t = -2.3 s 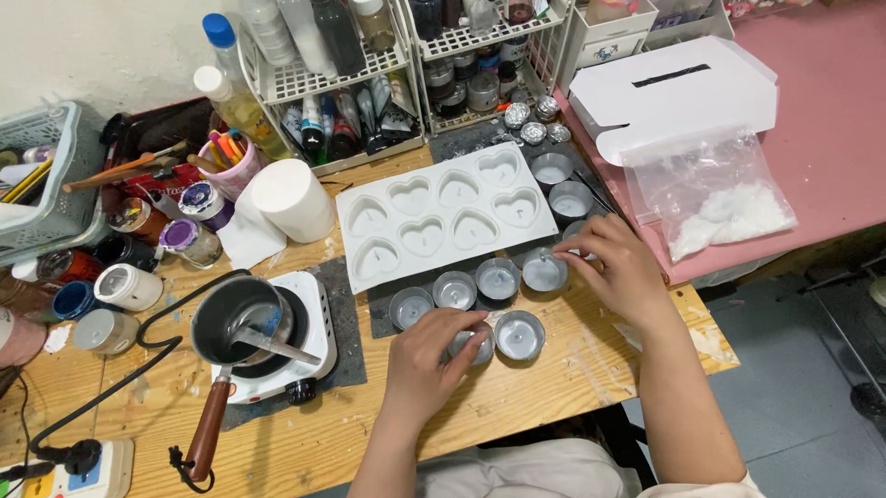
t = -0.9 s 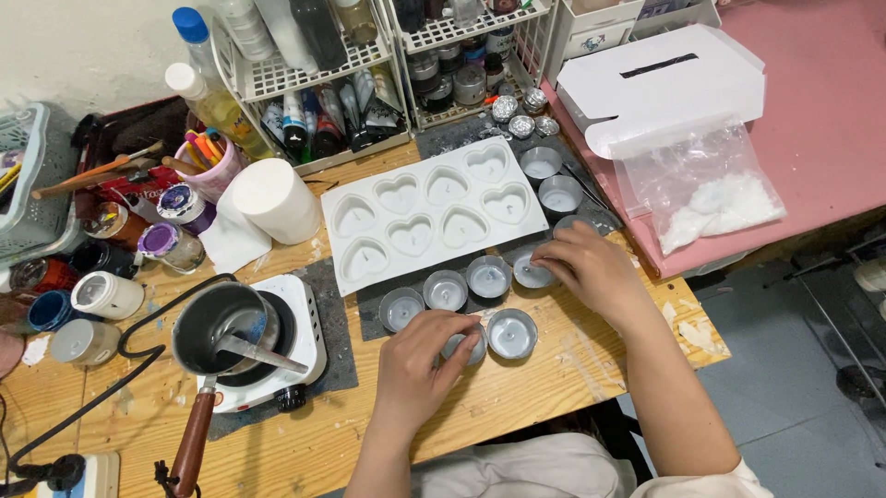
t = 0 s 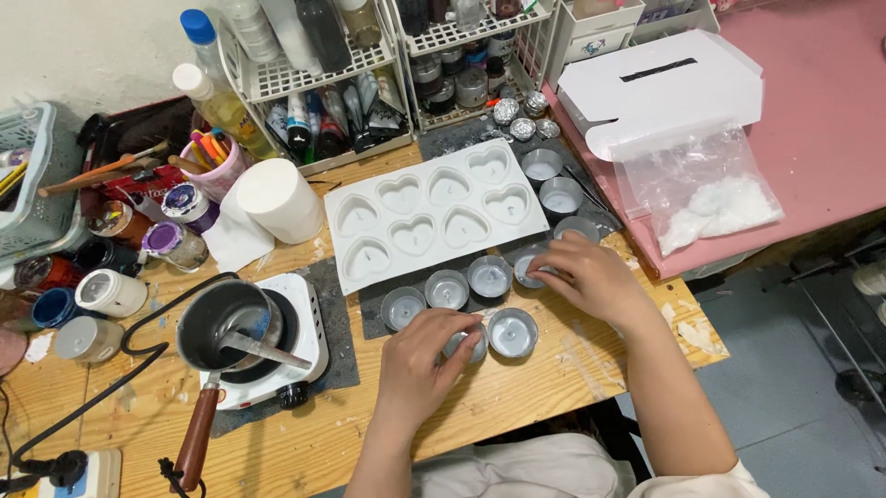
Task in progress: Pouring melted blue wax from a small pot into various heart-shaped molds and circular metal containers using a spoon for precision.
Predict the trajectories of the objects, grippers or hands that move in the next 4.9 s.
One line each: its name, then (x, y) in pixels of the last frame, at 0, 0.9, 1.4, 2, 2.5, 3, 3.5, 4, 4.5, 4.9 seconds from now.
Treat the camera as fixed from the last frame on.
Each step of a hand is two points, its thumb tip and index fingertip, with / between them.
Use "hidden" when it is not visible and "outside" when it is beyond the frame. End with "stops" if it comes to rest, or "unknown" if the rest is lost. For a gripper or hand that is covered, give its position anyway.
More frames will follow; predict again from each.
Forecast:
left hand: (479, 337)/(473, 319) (468, 328)/(464, 314) (468, 327)/(463, 313) (455, 318)/(455, 303) (421, 311)/(428, 301) (386, 361)/(393, 352) (403, 373)/(409, 366) (399, 369)/(408, 364) stops
right hand: (538, 280)/(537, 270) (550, 261)/(552, 253) (551, 260)/(553, 251) (550, 260)/(552, 250) (555, 272)/(558, 262) (577, 294)/(579, 285) (563, 315)/(566, 309) (574, 300)/(575, 291) (508, 116)/(511, 108) (499, 113)/(500, 107)

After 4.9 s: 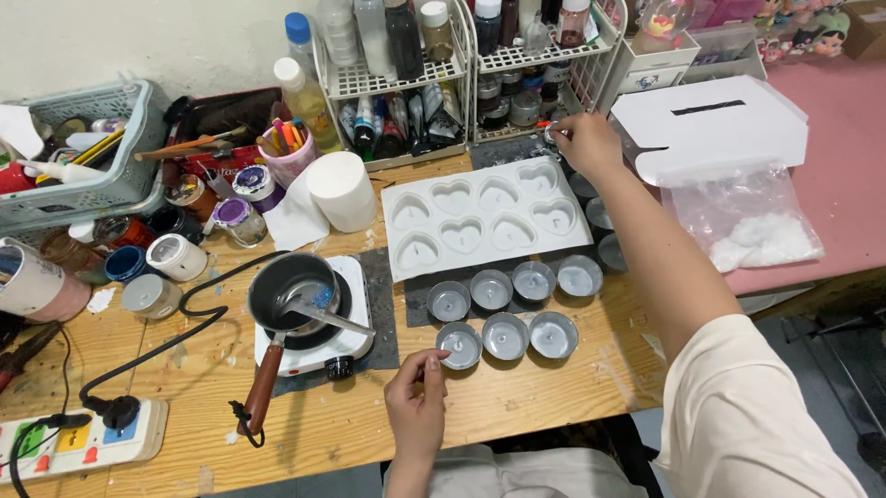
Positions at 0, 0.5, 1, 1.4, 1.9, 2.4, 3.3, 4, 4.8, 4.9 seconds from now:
small metal pot with wooden handle: (293, 293) (293, 293) (293, 293) (293, 293) (293, 293) (308, 305) (312, 303) (313, 302) (318, 290) (317, 287)
metal spoon: (331, 318) (331, 318) (331, 318) (331, 318) (336, 302) (328, 309) (318, 289) (330, 278) (336, 284) (337, 284)
left hand: (437, 357)/(448, 356) (438, 354)/(449, 352) (451, 362)/(453, 354) (287, 422)/(283, 407) (287, 419)/(263, 391) (287, 418)/(264, 390) (287, 412)/(275, 384) (263, 407)/(283, 377) (305, 379)/(335, 390) (309, 378)/(337, 389)
right hand: (552, 137)/(553, 132) (581, 123)/(576, 120) (626, 303)/(636, 298) (440, 342)/(421, 297) (373, 320)/(346, 309) (353, 308)/(346, 298) (341, 273)/(337, 266) (350, 256)/(347, 257) (350, 292)/(341, 280) (354, 292)/(341, 281)

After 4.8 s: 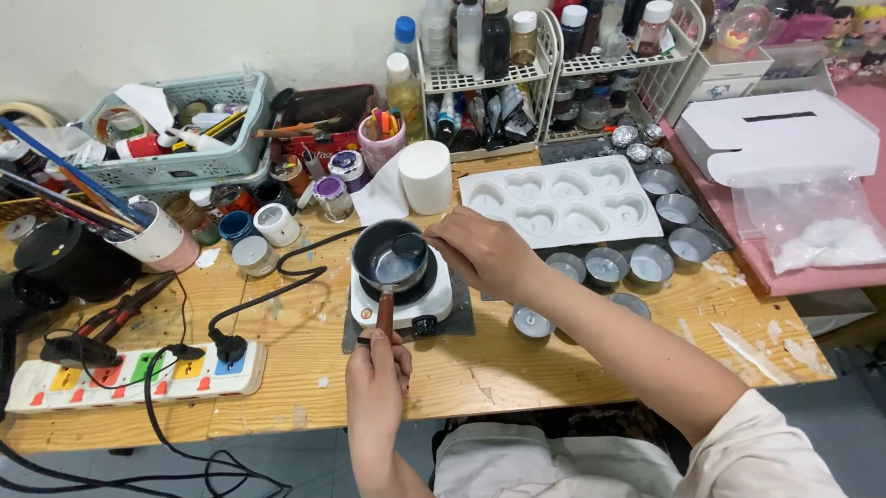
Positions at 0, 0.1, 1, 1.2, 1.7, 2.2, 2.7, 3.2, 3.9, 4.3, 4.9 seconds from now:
small metal pot with wooden handle: (390, 257) (390, 255) (470, 234) (488, 235) (501, 238) (500, 246) (497, 248) (495, 248) (504, 238) stops
metal spoon: (422, 239) (424, 240) (507, 221) (519, 227) (540, 216) (565, 177) (531, 168) (525, 164) (533, 223) (537, 227) (558, 204)
left hand: (378, 330)/(401, 345) (382, 329)/(403, 345) (458, 329)/(459, 330) (468, 330)/(469, 334) (481, 322)/(488, 336) (479, 319)/(488, 336) (474, 321)/(482, 339) (476, 319)/(485, 336) (487, 319)/(484, 325) (487, 316)/(489, 325) (485, 312)/(493, 323)
right hand: (435, 246)/(430, 234) (439, 247)/(431, 234) (533, 216)/(530, 207) (550, 200)/(543, 207) (589, 178)/(575, 191) (621, 139)/(607, 152) (561, 139)/(555, 146) (539, 158)/(537, 154) (556, 234)/(547, 220) (575, 198)/(564, 208) (611, 167)/(599, 179)

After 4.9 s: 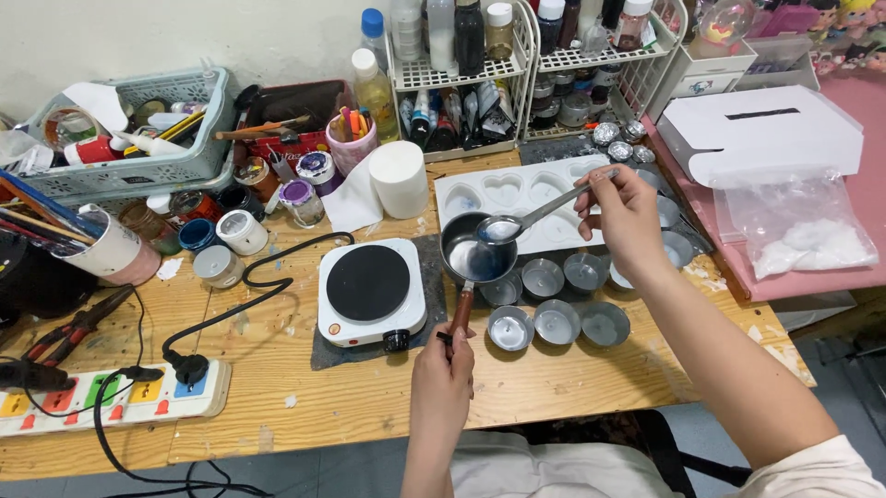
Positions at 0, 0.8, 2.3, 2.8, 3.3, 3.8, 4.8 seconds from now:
small metal pot with wooden handle: (479, 249) (467, 249) (490, 243) (497, 248) (493, 248) (487, 245) (495, 245)
metal spoon: (540, 213) (564, 196) (528, 238) (539, 229) (585, 208) (607, 199) (584, 199)
right hand: (595, 173)/(582, 186) (597, 180)/(592, 183) (561, 216)/(552, 220) (592, 193)/(579, 202) (650, 172)/(635, 184) (650, 184)/(645, 189) (665, 181)/(654, 186)

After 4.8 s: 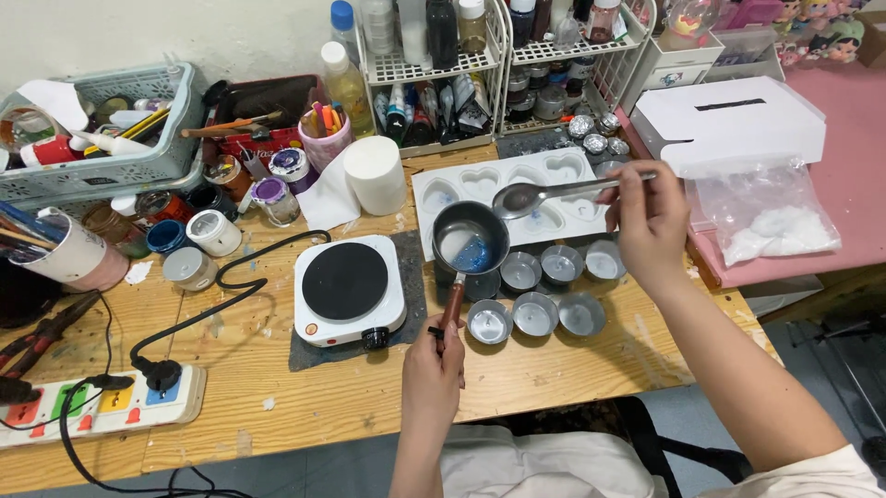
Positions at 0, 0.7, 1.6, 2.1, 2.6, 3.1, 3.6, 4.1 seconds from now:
small metal pot with wooden handle: (471, 239) (508, 242) (516, 196) (505, 191) (523, 179) stops
metal spoon: (556, 191) (541, 236) (639, 178) (621, 179) (635, 172) (564, 159) (555, 163) (583, 157)
left hand: (456, 325)/(463, 327) (482, 336)/(483, 328) (496, 270)/(494, 274) (485, 263)/(485, 267) (499, 242)/(498, 256) (499, 242)/(496, 245) stops
right hand: (633, 171)/(623, 176) (582, 208)/(570, 219) (700, 151)/(687, 161) (655, 177)/(650, 173) (677, 163)/(674, 168) (585, 164)/(581, 155) (599, 137)/(588, 146) (643, 134)/(630, 139)

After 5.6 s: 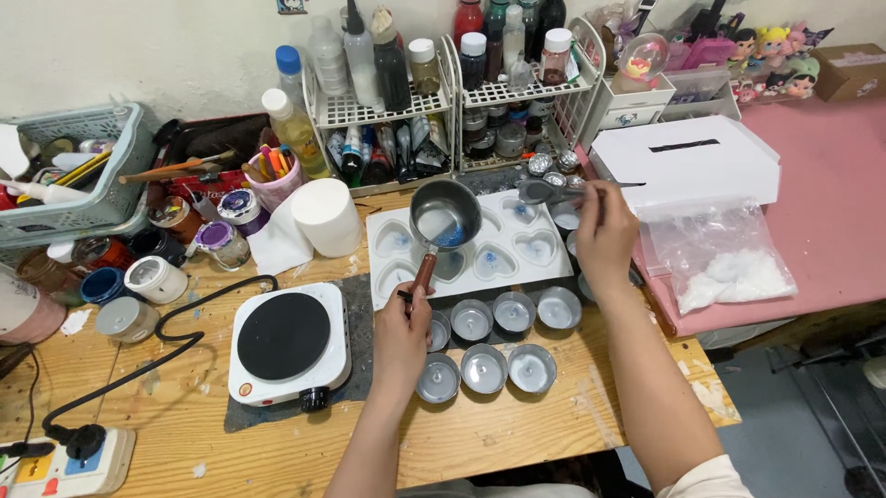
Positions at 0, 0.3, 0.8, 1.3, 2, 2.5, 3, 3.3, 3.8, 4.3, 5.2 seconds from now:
small metal pot with wooden handle: (444, 216) (449, 217) (460, 223) (461, 226) (415, 212) stops
metal spoon: (568, 190) (540, 186) (494, 231) (498, 228) (522, 206) (517, 208) (519, 202) (511, 205) (511, 210) (517, 208) (496, 215)
left hand: (424, 289)/(432, 294) (426, 291)/(433, 295) (438, 299)/(434, 296) (439, 299)/(440, 301) (405, 289)/(413, 290) stops
right hand: (581, 192)/(580, 187) (603, 193)/(592, 190) (514, 235)/(510, 231) (549, 208)/(536, 213) (563, 196)/(553, 197) (551, 199)/(541, 200) (545, 202)/(537, 199) (538, 205)/(530, 201) (540, 207)/(532, 205) (537, 212)/(532, 208) (518, 225)/(511, 219)

